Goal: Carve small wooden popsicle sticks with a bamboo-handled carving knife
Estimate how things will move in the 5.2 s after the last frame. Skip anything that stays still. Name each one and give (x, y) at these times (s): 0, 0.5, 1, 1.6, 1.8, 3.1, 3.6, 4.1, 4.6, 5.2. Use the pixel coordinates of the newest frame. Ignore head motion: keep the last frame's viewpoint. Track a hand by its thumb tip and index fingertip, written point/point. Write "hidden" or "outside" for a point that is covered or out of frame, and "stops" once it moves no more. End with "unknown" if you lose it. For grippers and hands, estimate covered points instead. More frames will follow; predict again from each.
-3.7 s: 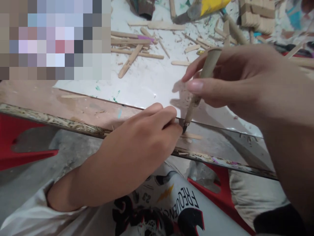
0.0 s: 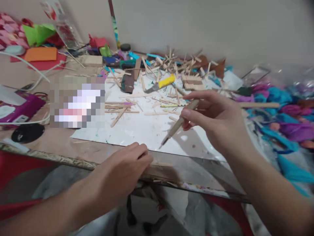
bamboo-handled carving knife: (181, 122) (199, 93) (190, 100) (186, 113) (182, 122) (185, 100) stops
notched wooden popsicle stick: (160, 165) hidden hidden (169, 97) (170, 100) (158, 84) (158, 82) (143, 56) (112, 19) outside
left hand: (141, 165)/(150, 171) (163, 166)/(163, 158) unknown
right hand: (183, 111)/(187, 97) (208, 90)/(211, 103) (196, 103)/(188, 99) (180, 114)/(178, 115) (175, 122)/(173, 120) (185, 114)/(182, 115) (189, 111)/(185, 110) (185, 117)/(186, 117) (179, 117)/(177, 122) (178, 120)/(180, 124)

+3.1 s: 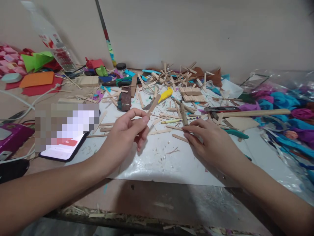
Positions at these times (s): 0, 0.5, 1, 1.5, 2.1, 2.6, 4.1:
notched wooden popsicle stick: (153, 106) (154, 105) (134, 81) (95, 50) (40, 35) (21, 18) (168, 112)
wooden popsicle stick: (181, 138) (181, 138) (180, 138) (176, 141) (177, 142) hidden (178, 126)
left hand: (151, 116)/(147, 120) (154, 118)/(149, 122) (136, 100)/(134, 103) (106, 72)/(105, 82) (46, 49)/(46, 75) (24, 32)/(28, 70) (168, 127)/(163, 134)
right hand: (186, 133)/(183, 132) (191, 129)/(186, 128) (187, 136)/(188, 135) (181, 139)/(179, 143) (179, 142)/(183, 143) (165, 143)/(161, 139) (182, 136)/(180, 150)

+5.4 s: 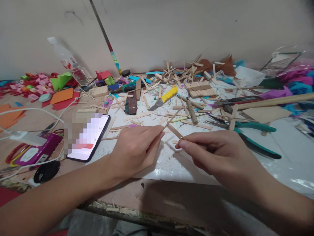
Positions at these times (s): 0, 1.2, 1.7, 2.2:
bamboo-handled carving knife: (192, 111) (190, 113) (202, 137) (230, 193)
notched wooden popsicle stick: (170, 121) (179, 208) (177, 208) (172, 208)
wooden popsicle stick: (176, 132) (190, 157) stops
left hand: (161, 135)/(163, 135) (148, 201)/(163, 202) (163, 235)/(165, 210) (157, 220)/(163, 208)
right hand: (177, 142)/(182, 161) (194, 119)/(183, 108) unknown

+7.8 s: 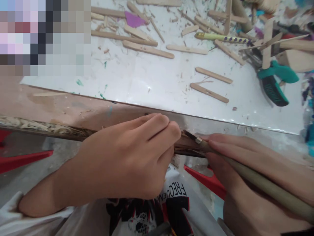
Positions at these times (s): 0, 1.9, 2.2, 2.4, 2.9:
left hand: (169, 147)/(171, 137) (168, 147)/(167, 138) (164, 137)/(168, 137) (162, 132)/(167, 136) (165, 133)/(162, 139)

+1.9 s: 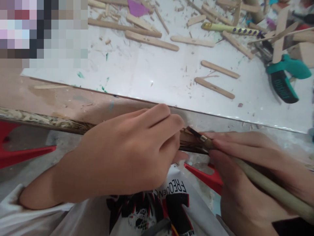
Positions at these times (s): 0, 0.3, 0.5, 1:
notched wooden popsicle stick: (186, 136) (190, 134) (191, 131) (185, 131)
left hand: (171, 143)/(170, 134) (167, 133)/(171, 133) (165, 128)/(169, 132) (168, 129)/(165, 134)

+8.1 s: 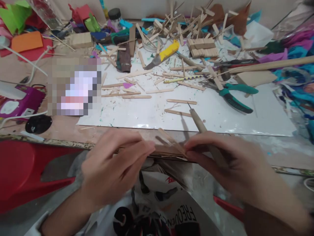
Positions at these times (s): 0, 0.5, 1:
bamboo-handled carving knife: (207, 136) (217, 117) (223, 161)
left hand: (148, 149)/(160, 144) (151, 145)/(158, 145) (148, 143)/(153, 150)
right hand: (190, 151)/(188, 150) (216, 135)/(199, 121) (212, 161)/(197, 150)

